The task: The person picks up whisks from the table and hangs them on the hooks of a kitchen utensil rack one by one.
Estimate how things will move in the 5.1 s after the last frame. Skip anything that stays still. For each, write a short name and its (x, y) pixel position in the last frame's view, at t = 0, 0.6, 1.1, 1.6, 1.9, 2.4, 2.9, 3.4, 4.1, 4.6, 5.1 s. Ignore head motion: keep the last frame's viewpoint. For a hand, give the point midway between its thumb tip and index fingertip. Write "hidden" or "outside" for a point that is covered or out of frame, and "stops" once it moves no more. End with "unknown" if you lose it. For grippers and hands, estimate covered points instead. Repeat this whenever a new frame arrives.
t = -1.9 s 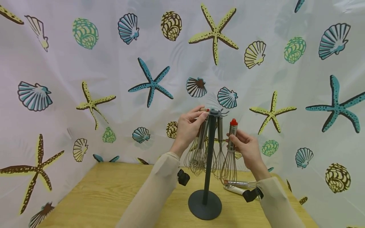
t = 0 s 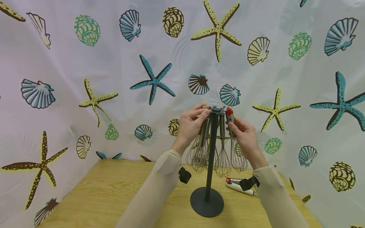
steel whisk with red cap: (234, 138) (227, 143) (224, 141) stops
right hand: (215, 119) (212, 121) (210, 125) (211, 126) (211, 126) (212, 127) (212, 128) (212, 128) (212, 128) (212, 130) (218, 138)

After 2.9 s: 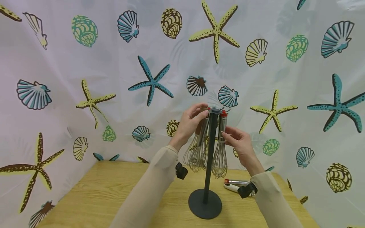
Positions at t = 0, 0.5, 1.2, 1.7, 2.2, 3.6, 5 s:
white-handled whisk: (236, 189) (236, 189) (236, 189) (236, 189) (236, 189) (236, 189) (244, 198)
right hand: (210, 129) (210, 129) (211, 130) (211, 132) (216, 139) (224, 169) (225, 184)

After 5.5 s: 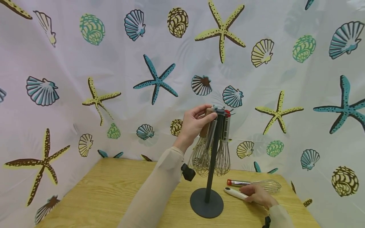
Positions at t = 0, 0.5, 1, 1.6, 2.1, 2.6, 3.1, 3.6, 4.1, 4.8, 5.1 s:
white-handled whisk: (249, 199) (251, 197) (251, 190) (252, 181) (252, 175) (250, 170) (246, 163) (246, 158) (242, 156) (241, 152) (241, 149)
right hand: (227, 186) (227, 184) (226, 176) (229, 167) (231, 162) (230, 156) (228, 151) (229, 146) (226, 144) (226, 139) (226, 136)

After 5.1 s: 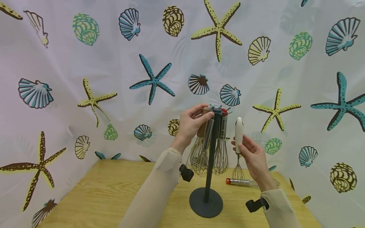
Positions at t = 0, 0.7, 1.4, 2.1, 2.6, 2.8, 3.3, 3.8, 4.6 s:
white-handled whisk: (238, 148) (237, 144) (234, 141) (229, 143) (227, 143) (227, 143) (224, 143) stops
right hand: (224, 135) (222, 131) (220, 129) (216, 130) (213, 131) (213, 132) (211, 133) (213, 133) (216, 144)

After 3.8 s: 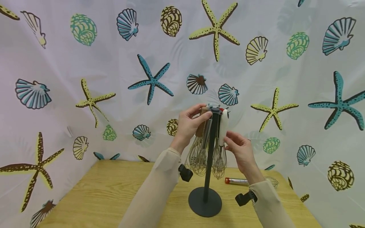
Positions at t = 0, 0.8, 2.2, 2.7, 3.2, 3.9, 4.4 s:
steel whisk with red cap: (247, 182) (247, 182) (247, 182) (247, 182) (248, 183) (246, 190) (246, 193)
right hand: (211, 133) (214, 144) (224, 167) (225, 170) (226, 172) (223, 180) (223, 185)

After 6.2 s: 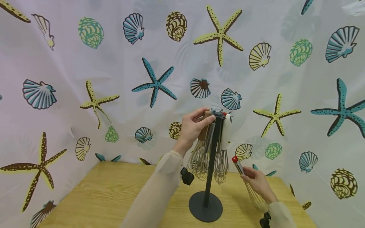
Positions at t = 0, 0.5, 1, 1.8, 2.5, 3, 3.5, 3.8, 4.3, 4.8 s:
steel whisk with red cap: (246, 181) (244, 173) (241, 163) (236, 157) (234, 155) (230, 153) (228, 151) (226, 151) (223, 150) (222, 150)
right hand: (226, 165) (225, 157) (225, 148) (222, 143) (220, 140) (216, 138) (214, 136) (212, 136) stops

